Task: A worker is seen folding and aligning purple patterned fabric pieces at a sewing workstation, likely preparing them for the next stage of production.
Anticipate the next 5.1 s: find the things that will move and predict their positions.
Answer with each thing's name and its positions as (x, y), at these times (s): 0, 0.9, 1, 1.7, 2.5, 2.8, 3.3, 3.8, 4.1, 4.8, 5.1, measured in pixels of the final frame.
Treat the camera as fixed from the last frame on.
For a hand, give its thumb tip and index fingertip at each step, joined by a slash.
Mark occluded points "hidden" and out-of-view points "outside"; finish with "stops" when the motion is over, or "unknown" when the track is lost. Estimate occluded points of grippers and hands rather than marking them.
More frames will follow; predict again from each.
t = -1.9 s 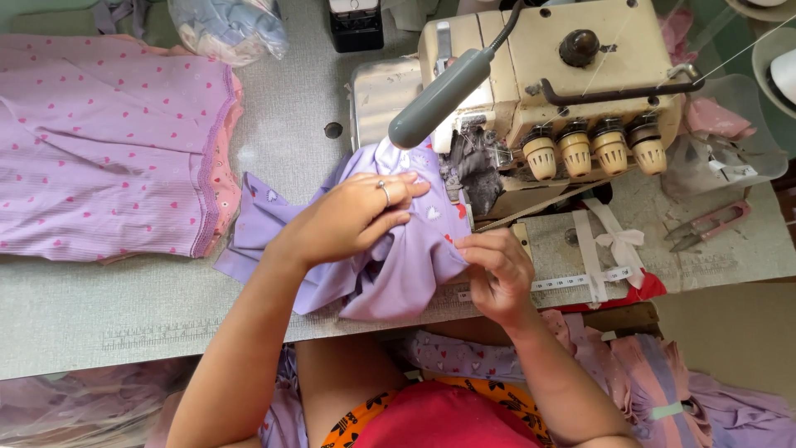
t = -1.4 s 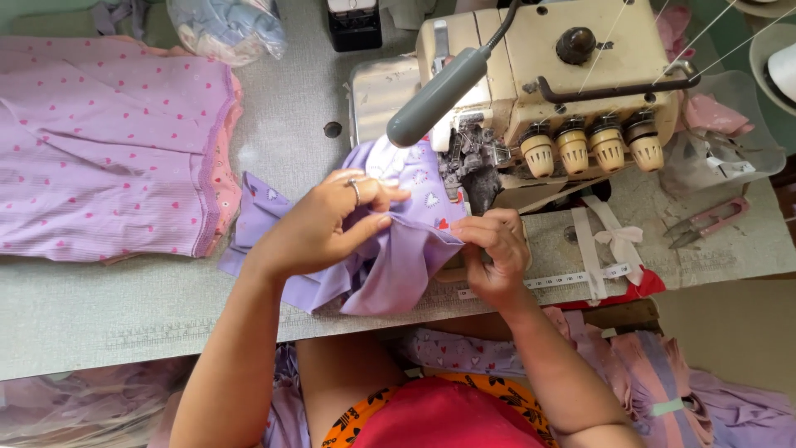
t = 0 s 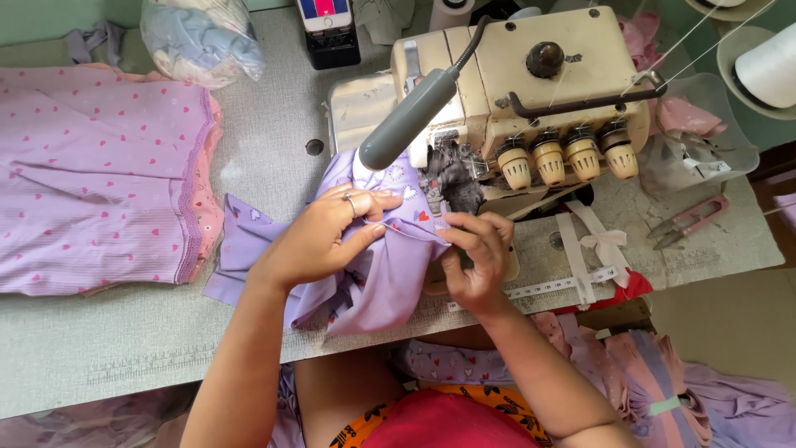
lavender heart-print garment: (352, 246) (346, 259) (346, 254) (345, 248) (345, 236) (338, 241) (333, 246) (336, 246) (339, 242) stops
left hand: (385, 227)/(372, 232) (382, 279)/(375, 288) (389, 260)/(379, 264) (408, 264)/(411, 260) (406, 223)/(397, 222) (412, 268)/(397, 263) (423, 285)/(402, 276) (422, 283)/(418, 262) (383, 272)/(409, 243) (405, 260)/(424, 248) (399, 258)/(421, 246)
right hand: (446, 238)/(439, 236) (415, 260)/(411, 250) (426, 265)/(421, 259) (450, 288)/(449, 284) (443, 235)/(447, 233) (436, 239)/(432, 228) (424, 270)/(419, 258) (441, 283)/(443, 280) (448, 297)/(456, 292) (445, 298)/(453, 294) (454, 298)/(462, 294)

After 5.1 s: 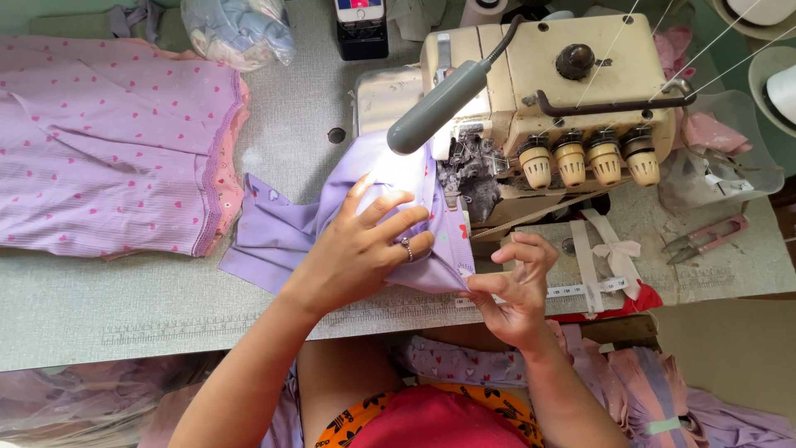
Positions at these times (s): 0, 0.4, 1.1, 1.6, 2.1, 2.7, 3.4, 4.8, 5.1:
lavender heart-print garment: (352, 218) (359, 207) (358, 207) (362, 223) (358, 226) (355, 224) (352, 222) (327, 215) (324, 238)
left hand: (412, 244)/(434, 233) (410, 197)/(425, 186) (443, 248)/(419, 223) (440, 251)/(440, 255) (448, 261)/(446, 265) (439, 251)/(449, 236) (443, 245)/(451, 218) (350, 268)/(339, 192) (382, 229)/(405, 206)
right hand: (461, 289)/(470, 285) (454, 236)/(464, 235) (454, 227)/(460, 223) (456, 233)/(455, 222) (457, 249)/(447, 248) (460, 254)/(451, 254) (459, 238)/(454, 236) (398, 270)/(417, 235) (407, 285)/(414, 291)

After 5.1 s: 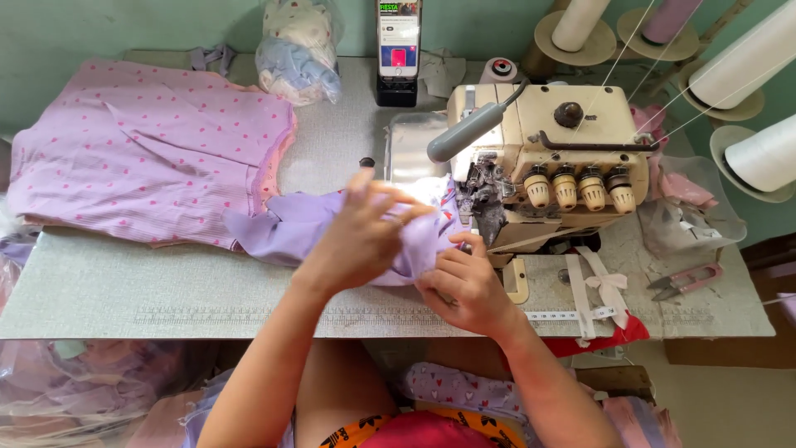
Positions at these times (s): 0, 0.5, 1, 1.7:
left hand: (403, 231)/(424, 213) (413, 242)/(423, 224) (409, 221)/(420, 204) (403, 217)/(390, 216)
right hand: (418, 283)/(425, 288) (444, 263)/(449, 232) (437, 251)/(450, 228) (436, 261)/(442, 239)

